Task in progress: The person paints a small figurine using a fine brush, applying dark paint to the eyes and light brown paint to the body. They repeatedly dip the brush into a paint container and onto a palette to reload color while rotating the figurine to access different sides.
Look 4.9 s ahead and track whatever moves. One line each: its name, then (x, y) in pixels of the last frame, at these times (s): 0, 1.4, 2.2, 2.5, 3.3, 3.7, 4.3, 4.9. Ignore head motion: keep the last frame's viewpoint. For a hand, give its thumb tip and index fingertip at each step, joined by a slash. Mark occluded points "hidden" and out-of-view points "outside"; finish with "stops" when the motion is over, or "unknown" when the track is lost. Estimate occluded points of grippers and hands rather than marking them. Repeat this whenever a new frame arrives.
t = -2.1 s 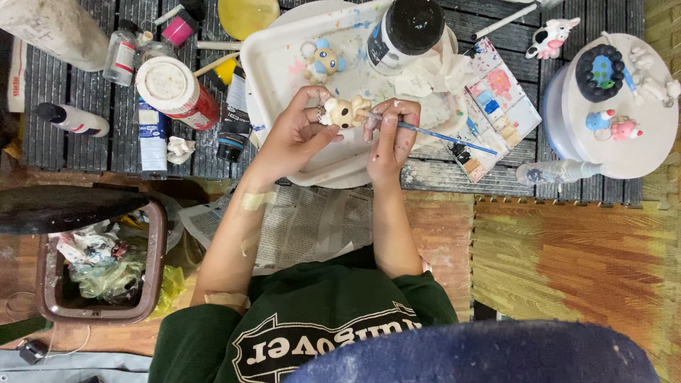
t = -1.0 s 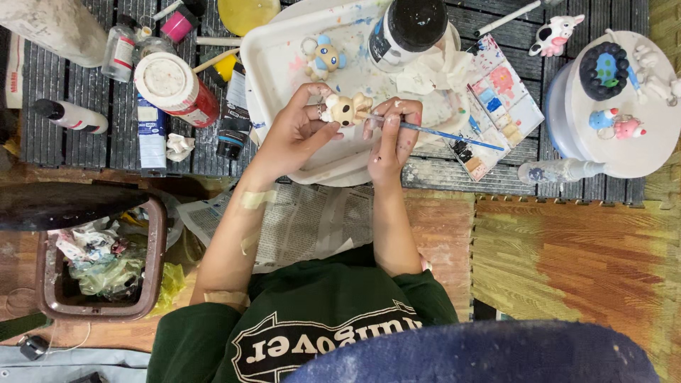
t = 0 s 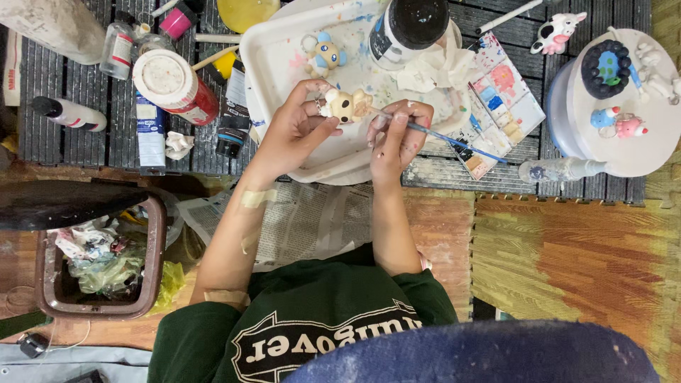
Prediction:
fine blue paintbrush: (437, 135) (438, 120) (442, 123) (443, 123) (438, 113) stops
left hand: (333, 124)/(330, 87) (338, 121)/(345, 86) stops
right hand: (403, 113)/(402, 112) (390, 108)/(390, 111) (397, 107)/(395, 108) (401, 107)/(397, 109) (395, 109)/(390, 115) stops

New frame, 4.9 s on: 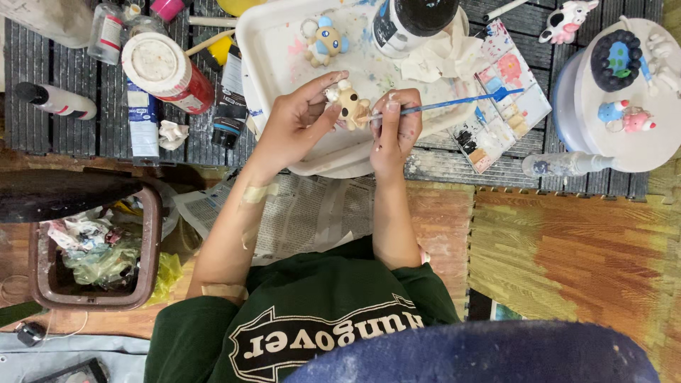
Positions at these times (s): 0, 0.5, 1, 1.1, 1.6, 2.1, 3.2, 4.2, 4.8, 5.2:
cream and tan animal figurine keychain: (349, 104) (348, 103) (349, 103) (350, 103) (347, 93) (343, 89) (347, 97) (355, 106) stops
fine blue paintbrush: (441, 104) (439, 104) (442, 105) (447, 111) (438, 122) (431, 125) (448, 109) (457, 90) (456, 92) (459, 96)
left hand: (338, 111)/(344, 72) (339, 109)/(345, 71) (340, 108)/(346, 70) (340, 109)/(347, 71) (334, 107)/(331, 70) (335, 108)/(327, 72) (335, 110)/(334, 72) (341, 114)/(347, 76) stops
right hand: (394, 101)/(389, 105) (390, 100)/(386, 104) (392, 100)/(389, 102) (404, 98)/(401, 99) (406, 100)/(410, 97) (391, 100)/(401, 100) (421, 89)/(419, 87) (414, 92)/(400, 93) (418, 92)/(404, 90) (427, 93)/(413, 91)

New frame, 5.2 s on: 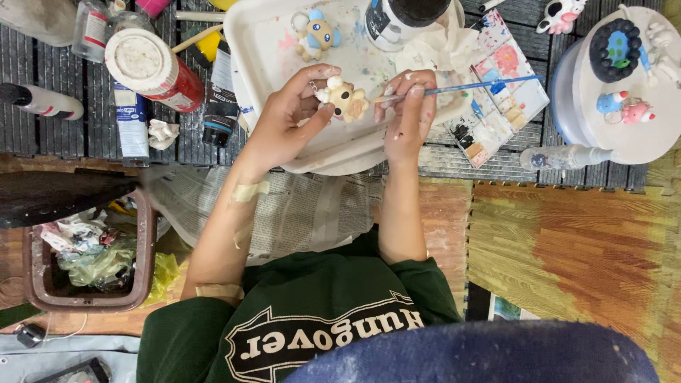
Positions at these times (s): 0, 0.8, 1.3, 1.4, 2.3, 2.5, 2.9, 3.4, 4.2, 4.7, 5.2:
cream and tan animal figurine keychain: (345, 100) (345, 101) (345, 101) (345, 101) (337, 88) (330, 83) (328, 90) (334, 82) (327, 88) (330, 95) (327, 95)
fine blue paintbrush: (452, 88) (450, 86) (454, 85) (451, 83) (400, 114) (391, 123) (395, 129) (394, 121) (383, 121) (379, 121) (366, 122)
left hand: (332, 111)/(337, 71) (331, 110)/(337, 70) (332, 110)/(339, 71) (331, 111)/(338, 72) (322, 98)/(324, 57) (315, 91)/(315, 47) (314, 98)/(318, 61) (312, 93)/(317, 51) (315, 96)/(319, 68) (327, 101)/(322, 62) (320, 95)/(316, 64)
right hand: (420, 85)/(406, 85) (412, 84)/(399, 87) (416, 83)/(402, 85) (413, 83)/(399, 85) (374, 101)/(392, 85) (348, 108)/(379, 89) (353, 111)/(375, 102) (356, 100)/(377, 98) (348, 104)/(370, 100) (353, 101)/(365, 96) (322, 116)/(360, 108)

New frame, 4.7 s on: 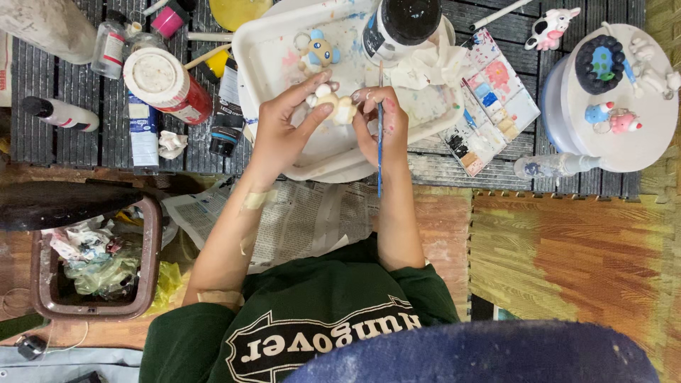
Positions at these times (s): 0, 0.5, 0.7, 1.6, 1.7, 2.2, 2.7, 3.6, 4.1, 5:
cream and tan animal figurine keychain: (333, 105) (331, 105) (337, 102) (338, 105) (340, 105) (341, 104) (353, 129) (350, 136) stops
fine blue paintbrush: (380, 130) (367, 130) (379, 131) (543, 167) (539, 166) (531, 161) (452, 125) (436, 95) (423, 97) (436, 111)
left hand: (330, 110)/(326, 74) (324, 105)/(321, 76) (330, 113)/(327, 74) (324, 107)/(327, 87) (325, 108)/(328, 88) (327, 105)/(331, 87) (342, 127)/(347, 113) (344, 131)/(346, 118) (344, 131)/(345, 119) (343, 130)/(341, 124)
right hand: (355, 111)/(367, 106) (325, 124)/(362, 116) (333, 121)/(369, 115) (519, 152)/(512, 148) (505, 155)/(511, 155) (497, 155)/(502, 157) (413, 125)/(408, 124) (407, 111)/(390, 117) (397, 115)/(383, 120) (409, 128)/(402, 131)

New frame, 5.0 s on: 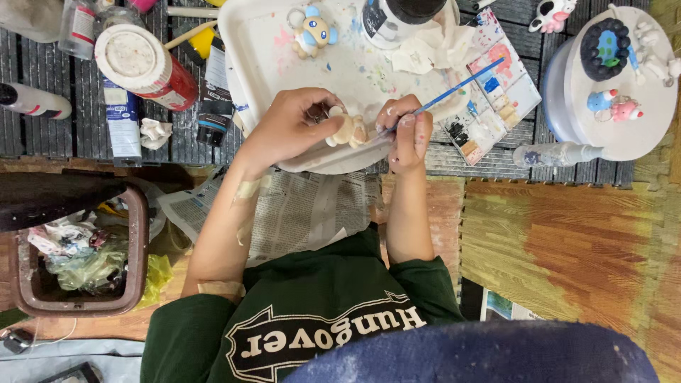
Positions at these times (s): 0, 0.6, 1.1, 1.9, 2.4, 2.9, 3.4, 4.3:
cream and tan animal figurine keychain: (345, 129) (345, 130) (344, 130) (343, 131) (344, 130) (344, 131) (346, 115) (346, 114)
fine blue paintbrush: (436, 100) (440, 92) (426, 91) (424, 88) (425, 85) (433, 85) (440, 112) (443, 105)
left hand: (339, 121)/(338, 115) (341, 123)/(338, 115) (340, 123)/(337, 114) (341, 124)/(338, 115) (340, 125)/(337, 115) (341, 126)/(339, 112) (337, 116)/(335, 98) (337, 116)/(334, 98)
right hand: (408, 118)/(401, 121) (414, 103)/(397, 107) (396, 109)/(381, 115) (394, 105)/(377, 108) (394, 98)/(380, 104) (403, 96)/(389, 100) (405, 107)/(402, 103) (414, 98)/(406, 95)

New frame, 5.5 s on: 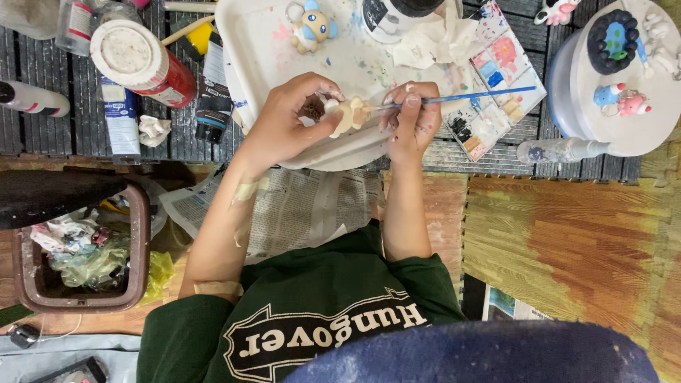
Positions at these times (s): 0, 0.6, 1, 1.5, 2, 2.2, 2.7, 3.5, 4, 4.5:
cream and tan animal figurine keychain: (348, 115) (348, 116) (348, 118) (348, 120) (348, 123) (349, 125) stops
fine blue paintbrush: (450, 98) (451, 98) (445, 96) (458, 103) (453, 78) (417, 71) (400, 63) stops
left hand: (338, 117)/(337, 98) (338, 117)/(337, 99) (338, 120)/(337, 102) (339, 120)/(338, 104) (337, 121)/(338, 106) (338, 121)/(340, 107) (339, 124)/(341, 109) stops
right hand: (414, 96)/(405, 95) (423, 98)/(407, 101) (417, 101)/(402, 104) (423, 94)/(411, 95) (414, 91)/(413, 98) (389, 75)/(393, 88) (382, 70)/(381, 81) (383, 73)/(379, 91) (385, 72)/(382, 90) (390, 66)/(386, 82)

